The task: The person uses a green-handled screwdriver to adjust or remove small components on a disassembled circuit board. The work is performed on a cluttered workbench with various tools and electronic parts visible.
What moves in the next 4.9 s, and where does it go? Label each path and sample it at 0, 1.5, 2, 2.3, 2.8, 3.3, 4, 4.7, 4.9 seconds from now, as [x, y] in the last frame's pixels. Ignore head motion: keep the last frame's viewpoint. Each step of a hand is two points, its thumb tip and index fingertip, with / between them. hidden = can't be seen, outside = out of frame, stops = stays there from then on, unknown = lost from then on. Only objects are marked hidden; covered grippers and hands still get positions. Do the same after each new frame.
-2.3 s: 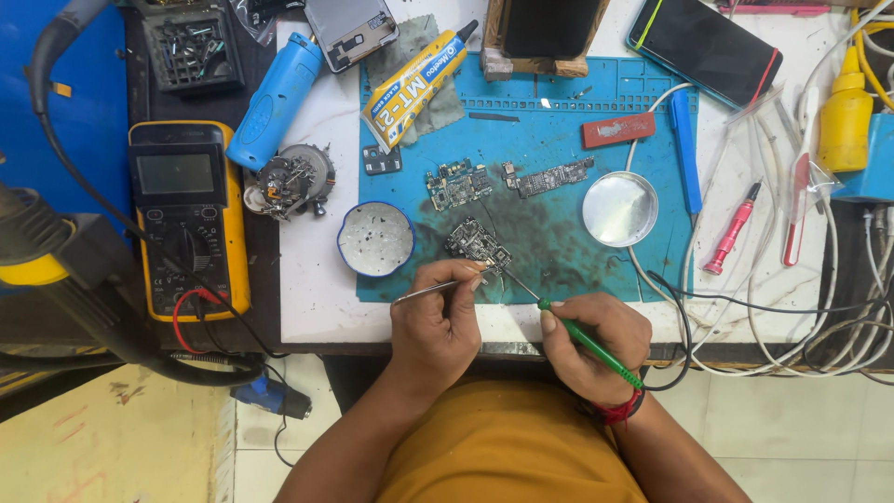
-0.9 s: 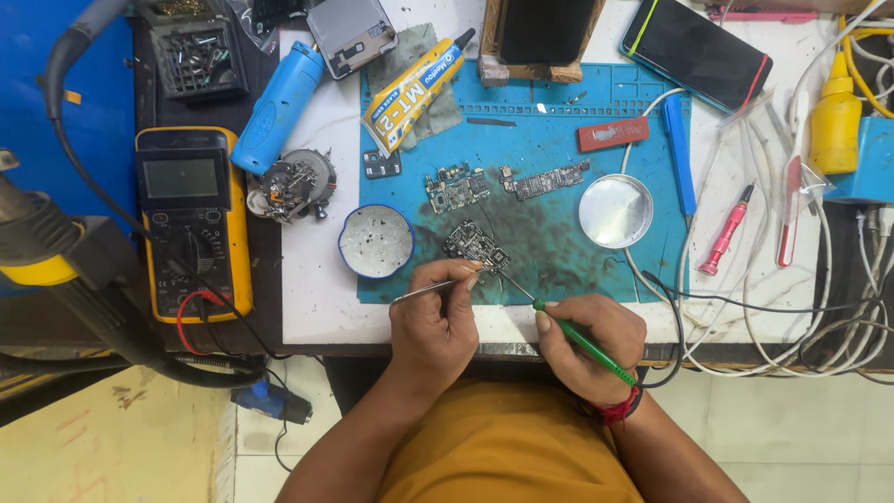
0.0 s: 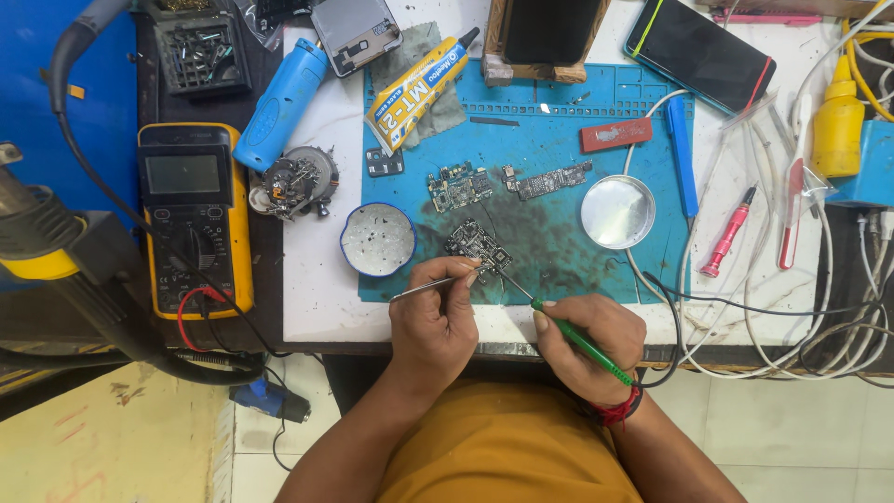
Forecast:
green-handled soldering iron: [571, 334] [566, 277] [586, 324] stops
right hand: [543, 315]/[553, 309] [545, 286]/[568, 233] [554, 301]/[569, 292] [551, 296]/[564, 289] [550, 298]/[562, 291] stops

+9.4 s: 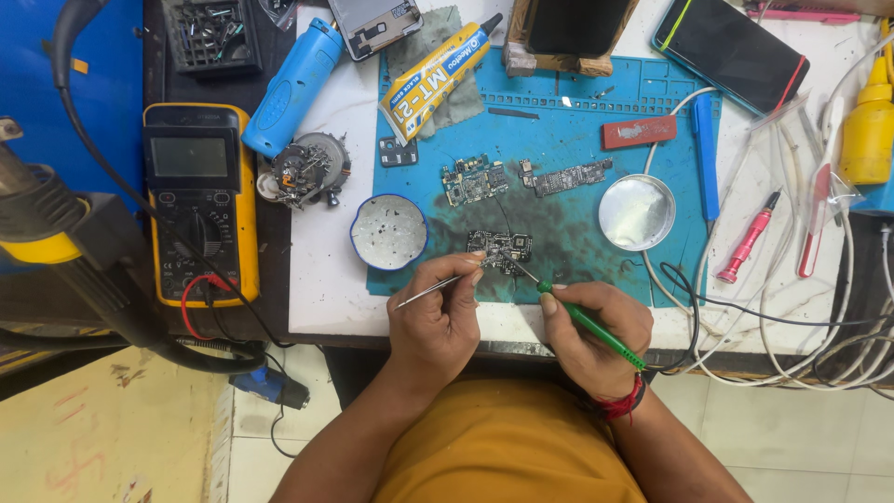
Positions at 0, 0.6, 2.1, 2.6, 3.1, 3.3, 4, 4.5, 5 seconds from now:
green-handled soldering iron: [578, 317] [578, 317] [589, 319] [598, 325] stops
right hand: [549, 297]/[561, 291] [549, 297]/[561, 291] [563, 296]/[573, 289] [567, 303]/[580, 299] stops

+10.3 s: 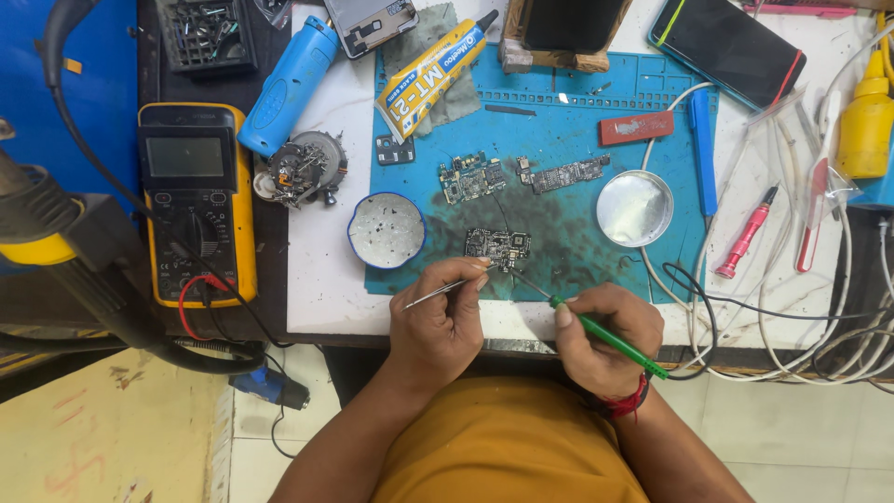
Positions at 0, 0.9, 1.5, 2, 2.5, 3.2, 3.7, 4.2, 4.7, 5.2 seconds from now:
green-handled soldering iron: [596, 330] [547, 292] [590, 300] [584, 325] [582, 326] [585, 325] [582, 326] [580, 325] [590, 320] [575, 332]
metal tweezers: [448, 286] [417, 286] [427, 288] [448, 301] stops
left hand: [479, 276]/[472, 270] [458, 278]/[445, 265] [462, 283]/[454, 270] [477, 285]/[470, 279] stops
right hand: [566, 307]/[575, 305] [514, 295]/[527, 253] [575, 296]/[581, 269] [553, 301]/[566, 298] [548, 303]/[565, 300] [554, 303]/[567, 300] [552, 301]/[565, 299] [549, 302]/[563, 300] [563, 298]/[574, 289] [548, 306]/[563, 306]

